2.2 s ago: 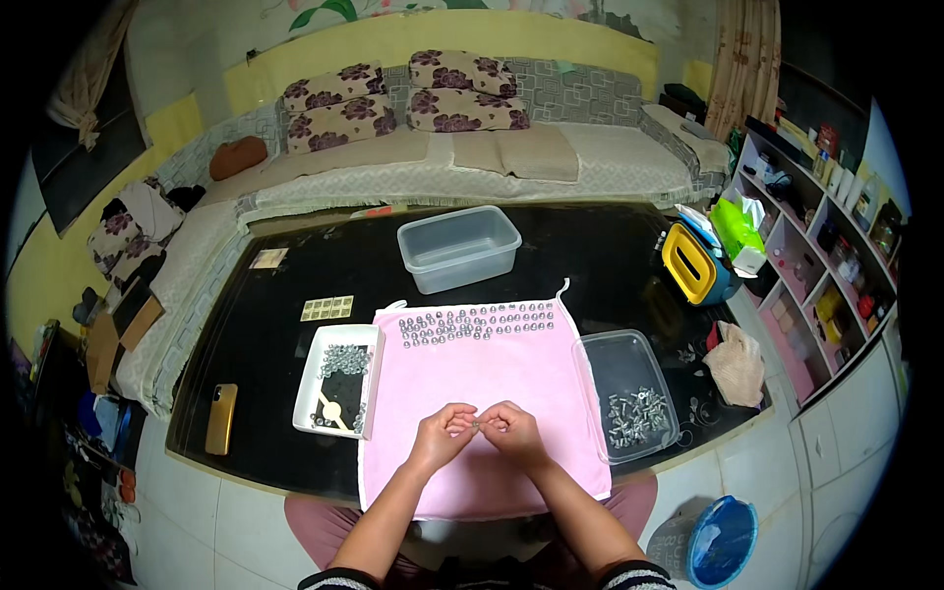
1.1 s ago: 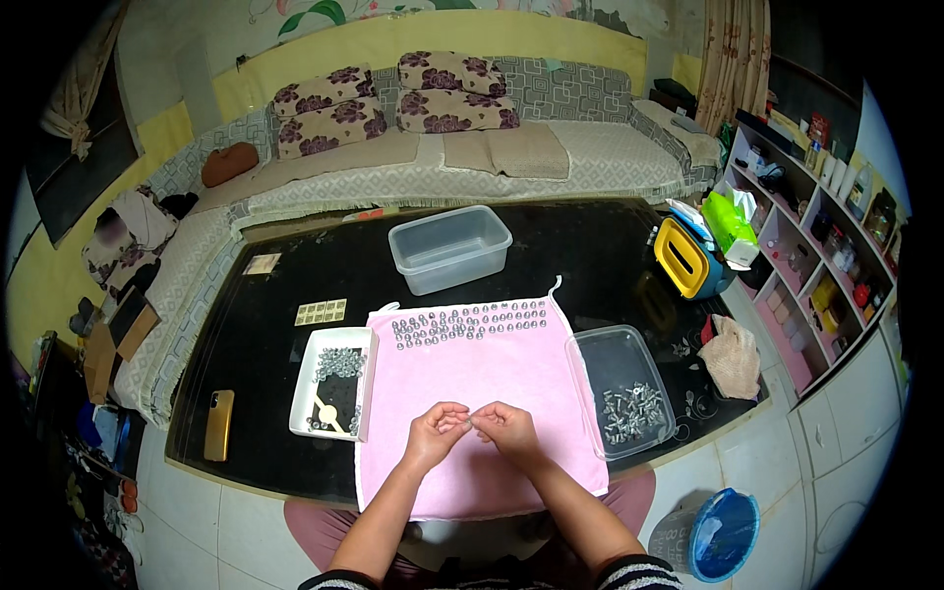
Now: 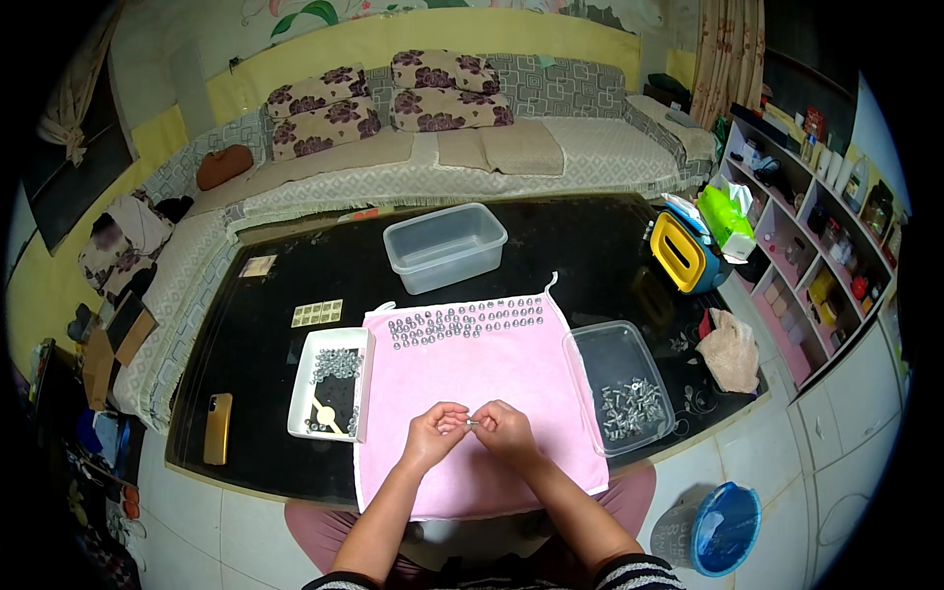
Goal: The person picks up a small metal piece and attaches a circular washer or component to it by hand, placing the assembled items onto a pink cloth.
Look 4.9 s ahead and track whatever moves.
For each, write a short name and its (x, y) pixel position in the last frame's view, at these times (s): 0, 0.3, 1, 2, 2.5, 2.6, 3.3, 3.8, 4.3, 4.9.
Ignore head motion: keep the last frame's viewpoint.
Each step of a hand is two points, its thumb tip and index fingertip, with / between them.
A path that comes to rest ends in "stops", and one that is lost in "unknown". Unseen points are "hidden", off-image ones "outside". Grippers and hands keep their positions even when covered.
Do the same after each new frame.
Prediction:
right hand: (475, 422)/(479, 418) (473, 423)/(476, 417) (474, 422)/(473, 418) (473, 412)/(473, 412) (472, 407)/(475, 413) (472, 408)/(475, 413) (470, 407)/(473, 413) (471, 407)/(474, 414) (473, 406)/(475, 410) (473, 399)/(475, 409)

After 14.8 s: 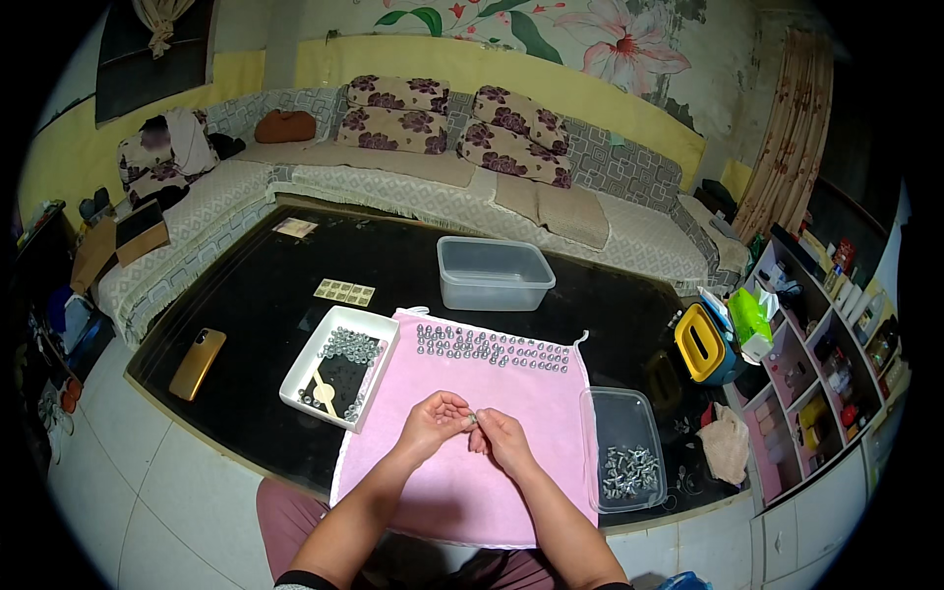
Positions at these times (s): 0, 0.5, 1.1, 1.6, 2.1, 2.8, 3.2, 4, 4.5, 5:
small metal bolt with nut: (474, 416) (473, 416) (474, 416) (474, 416) (472, 417) (470, 416) (472, 416) (475, 420) (505, 356) (508, 361)

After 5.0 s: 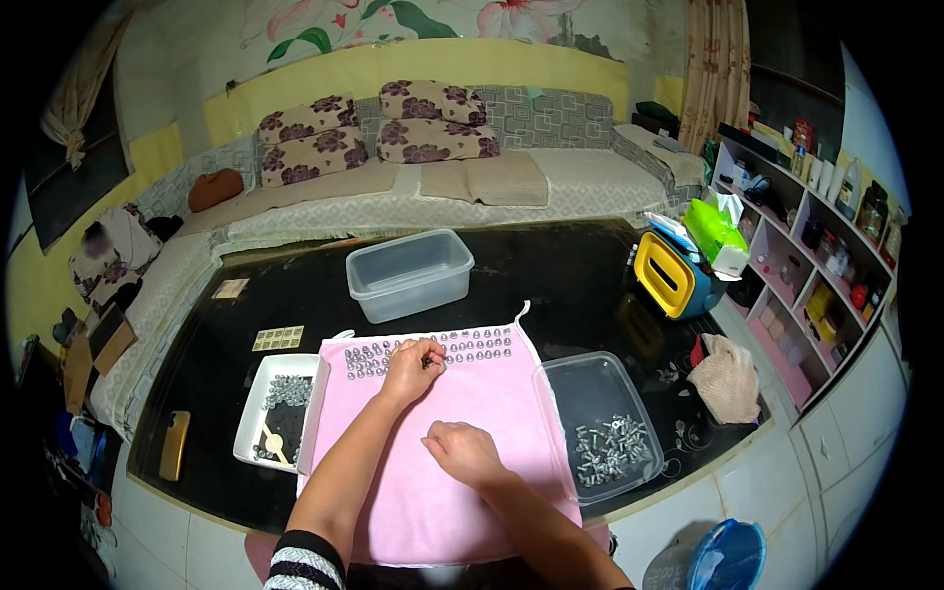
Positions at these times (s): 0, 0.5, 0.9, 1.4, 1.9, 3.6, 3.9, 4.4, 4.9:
small metal bolt: hidden hidden hidden (583, 425) (512, 429) (458, 440) (385, 456) stops
small round metal nut: hidden hidden hidden hidden hidden (318, 420) (383, 455) stops
left hand: (441, 366)/(439, 356) (430, 388)/(427, 371) (400, 447)/(397, 434) (401, 444)/(400, 435) (404, 448)/(403, 435) (314, 436)/(317, 429) (378, 460)/(381, 452) (383, 457)/(384, 448) (381, 456)/(382, 445)

